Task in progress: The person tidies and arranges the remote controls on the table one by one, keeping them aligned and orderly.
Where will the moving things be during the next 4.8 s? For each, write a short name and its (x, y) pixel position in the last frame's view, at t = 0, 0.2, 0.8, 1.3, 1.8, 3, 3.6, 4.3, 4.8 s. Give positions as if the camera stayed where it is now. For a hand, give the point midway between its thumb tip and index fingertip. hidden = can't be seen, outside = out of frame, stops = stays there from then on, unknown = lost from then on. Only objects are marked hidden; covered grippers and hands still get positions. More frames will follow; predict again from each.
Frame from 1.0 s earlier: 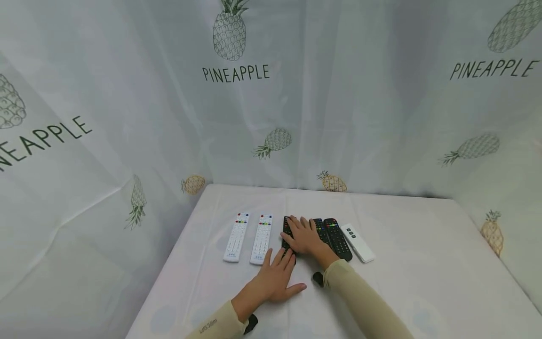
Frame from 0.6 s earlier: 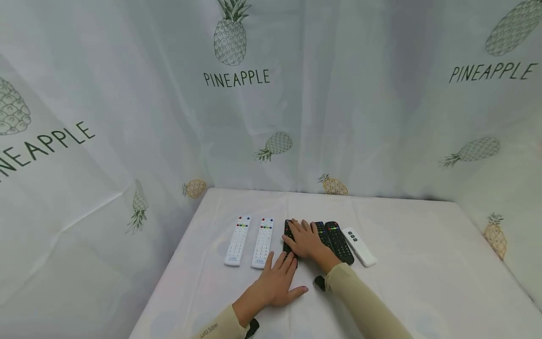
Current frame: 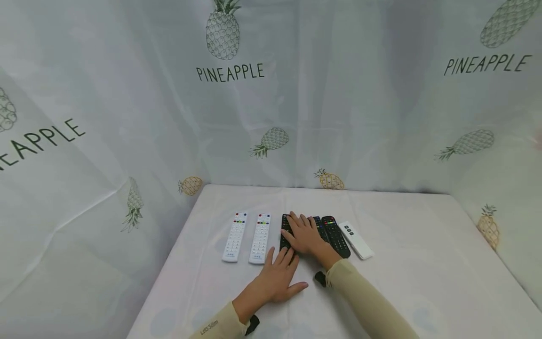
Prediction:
left hand: (305, 274) (305, 274) (305, 275) (308, 277) (316, 282) (340, 281) (338, 282) (335, 283) (331, 282)
right hand: (286, 226) (289, 227) (289, 228) (291, 227) (310, 225) stops

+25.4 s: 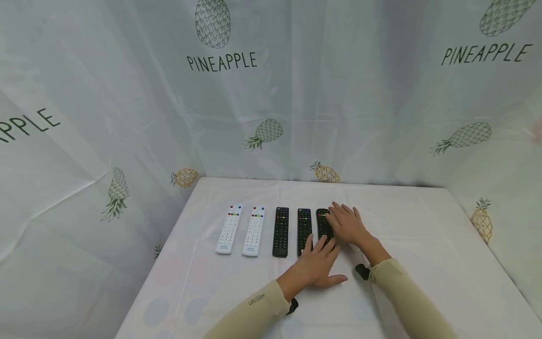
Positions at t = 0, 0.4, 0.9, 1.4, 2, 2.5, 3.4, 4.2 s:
left hand: (348, 267) (363, 270) (376, 270) (375, 271) (372, 268) (367, 266) (365, 261) (363, 262)
right hand: (332, 213) (348, 216) (344, 218) stops

